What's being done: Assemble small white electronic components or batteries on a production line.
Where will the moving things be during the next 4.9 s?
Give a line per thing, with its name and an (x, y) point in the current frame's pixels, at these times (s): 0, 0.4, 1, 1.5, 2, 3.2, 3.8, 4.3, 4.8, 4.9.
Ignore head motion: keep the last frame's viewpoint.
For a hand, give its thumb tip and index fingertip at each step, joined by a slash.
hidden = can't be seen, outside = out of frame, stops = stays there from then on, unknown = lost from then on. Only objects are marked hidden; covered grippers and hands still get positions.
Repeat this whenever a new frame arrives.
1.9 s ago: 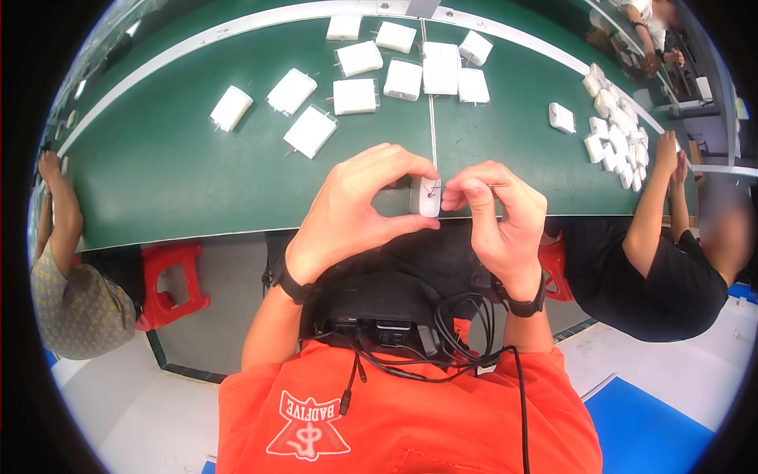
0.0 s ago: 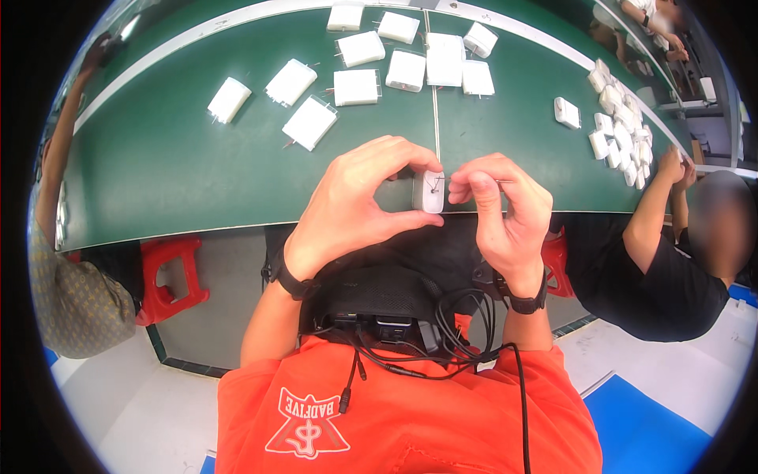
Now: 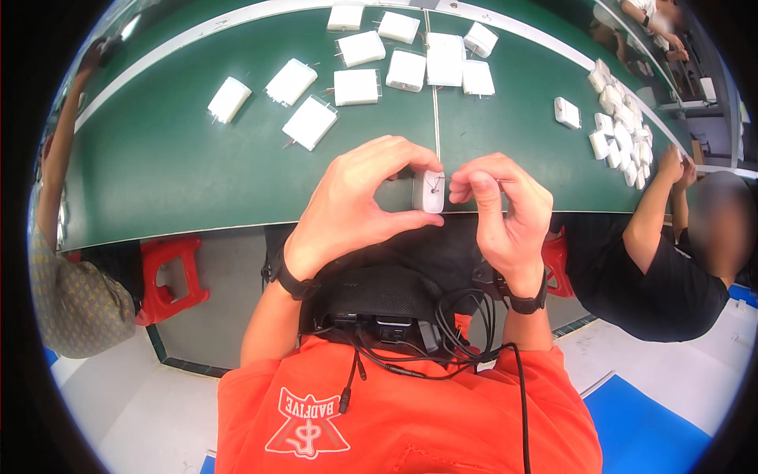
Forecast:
thin metal tool: (448, 178) (448, 176) hidden hidden hidden (474, 169) (463, 170) (457, 171) stops
left hand: (433, 217)/(434, 168) (436, 216)/(437, 168) (437, 217)/(438, 152) (436, 219)/(431, 141) (435, 218)/(430, 141) (434, 220)/(436, 168) stops
right hand: (466, 171)/(461, 174) (465, 170)/(462, 173) (504, 161)/(487, 173) (445, 185)/(443, 173) (443, 172)/(444, 170) (487, 160)/(477, 159) (481, 157)/(472, 162) (473, 160)/(469, 164) (462, 167)/(462, 167) (448, 171)/(448, 171)

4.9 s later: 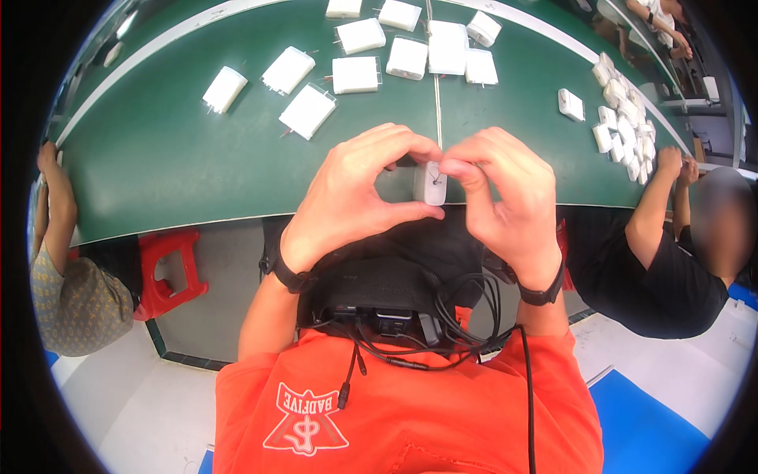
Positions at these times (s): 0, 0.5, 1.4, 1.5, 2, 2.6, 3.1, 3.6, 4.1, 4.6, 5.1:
white charger: (432, 182) (434, 180) (433, 179) (433, 180) (432, 180) (433, 181) (433, 183) (437, 173) outside outside outside
thin metal tool: (456, 162) (473, 156) (456, 159) (455, 159) (454, 158) (455, 161) (482, 147) (511, 132) (500, 143) stops
left hand: (436, 212)/(436, 159) (435, 211)/(423, 157) (436, 207)/(434, 155) (437, 207)/(432, 155) (436, 208)/(431, 157) (436, 206)/(434, 156) (433, 208)/(431, 157) (437, 201)/(436, 149) (299, 17)/outside outside (211, 11)/outside
right hand: (449, 162)/(449, 162) (484, 135)/(477, 145) (472, 146)/(466, 151) (464, 147)/(465, 152) (461, 148)/(463, 151) (462, 150)/(463, 153) (448, 156)/(450, 158) (532, 104)/(515, 120) (524, 122)/(509, 132) (507, 132)/(497, 140) (507, 122)/(498, 136)

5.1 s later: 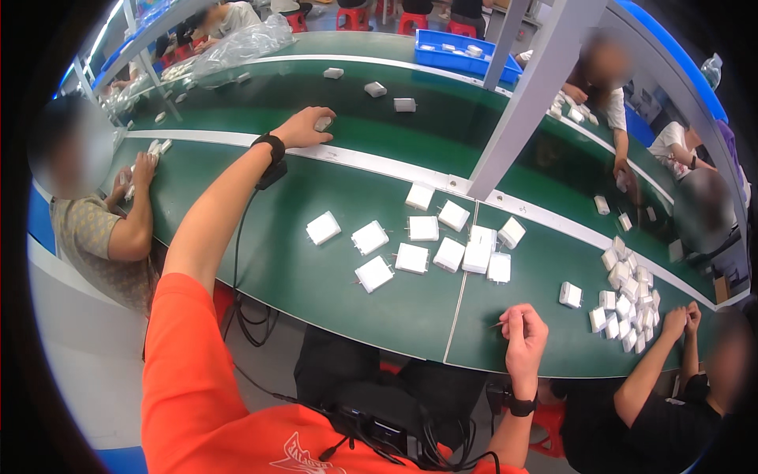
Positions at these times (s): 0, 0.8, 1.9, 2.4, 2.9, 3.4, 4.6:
white charger: (322, 123) (341, 195) (347, 235) (358, 241) stops
white charger: (602, 205) (602, 205) (544, 232) (521, 264) stops
white charger: (333, 72) (333, 72) (333, 72) (333, 72) (333, 72) (388, 79) (358, 210)
white charger: (323, 228) (323, 228) (349, 250) (371, 273) stops
left hand: (326, 138)/(331, 118) (330, 209)/(338, 178) (356, 269)/(372, 225) (314, 167)/(335, 129) (384, 91)/(398, 72) (367, 87)/(383, 60) (448, 131)/(460, 111)
right hand: (513, 309)/(504, 319) (645, 212)/(639, 214) (538, 246)/(558, 244) (531, 307)/(546, 298) (528, 321)/(533, 317) (522, 328)/(528, 323) (521, 323)/(528, 321)

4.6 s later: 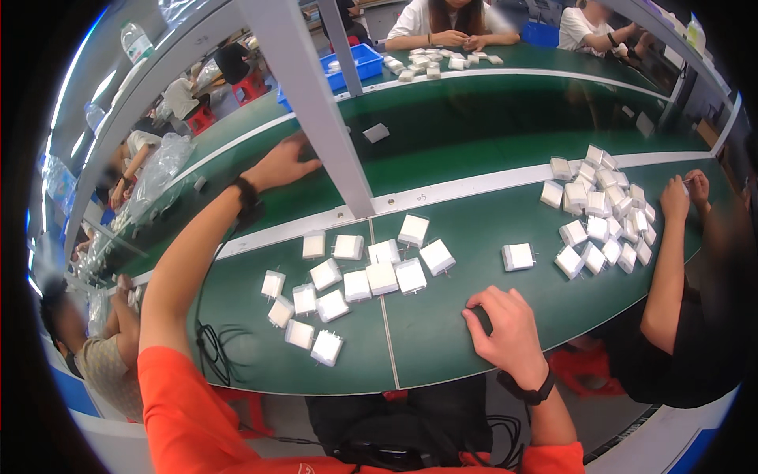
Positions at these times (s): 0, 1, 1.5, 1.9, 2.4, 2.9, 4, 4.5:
white charger: (375, 133) (360, 128) (440, 105) (494, 95) stops
white charger: (199, 184) (199, 184) (199, 184) (207, 175) (205, 173) (173, 190) hidden (248, 285)
left hand: (321, 167)/(325, 140) (351, 136)/(354, 116) (324, 143)/(322, 120) (219, 181)/(201, 167) (218, 176)/(218, 162) (179, 171)/(192, 179) (311, 318)/(308, 271) (327, 345)/(323, 288)
right hand: (472, 313)/(478, 308) (472, 318)/(478, 315) (478, 320)/(483, 318) (484, 310)/(487, 309) (483, 304)/(485, 303) (486, 306)/(490, 306) (514, 266)/(532, 245) (434, 232)/(450, 200)

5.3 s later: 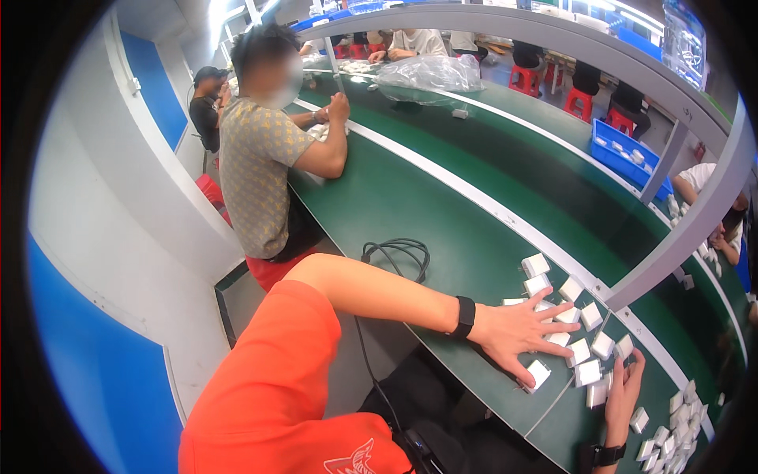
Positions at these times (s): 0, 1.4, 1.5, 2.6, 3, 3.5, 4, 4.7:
white charger: (640, 419) (640, 419) (640, 419) (640, 419) (640, 419) (640, 419) (641, 398) hidden
left hand: (528, 388)/(571, 353) (486, 399)/(528, 353) (486, 396)/(528, 349) (596, 436)/(627, 428) (598, 431)/(630, 424) (509, 284)/(531, 266) (543, 208)/(550, 207) (528, 221)/(535, 220)
right hand: (621, 362)/(632, 351) (631, 409)/(640, 403) (630, 417)/(641, 411) (647, 455)/(639, 456) (628, 436)/(618, 440) (623, 418)/(641, 413) (631, 413)/(643, 393) (695, 301)/(685, 299)

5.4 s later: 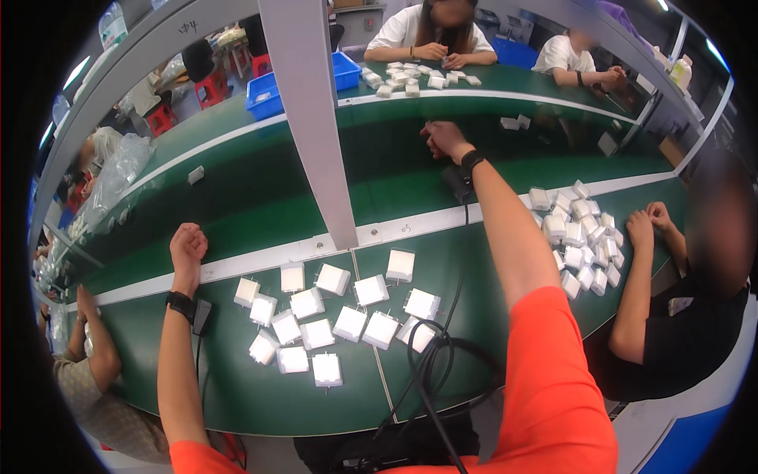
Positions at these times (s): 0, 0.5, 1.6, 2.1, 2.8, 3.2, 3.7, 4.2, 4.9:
white charger: hidden hidden hidden (553, 259) (539, 258) (476, 304) stops
white charger: hidden hidden hidden hidden (558, 234) (558, 234) (526, 237) (493, 240) (473, 272)
left hand: (193, 225)/(195, 226) (202, 227)/(205, 227) (208, 213)/(211, 217) (206, 216)/(210, 219) (207, 216)/(211, 218) (212, 218)/(214, 220) (211, 221)/(215, 221) (211, 223)/(215, 223) (218, 215)/(222, 216)
right hand: (427, 121)/(422, 134) (428, 143)/(432, 157) (427, 133)/(428, 147) (615, 218)/(595, 213) (549, 281)/(547, 262) (500, 274)/(489, 251) (504, 221)/(486, 210) (503, 234)/(488, 228) (525, 258)/(503, 252)

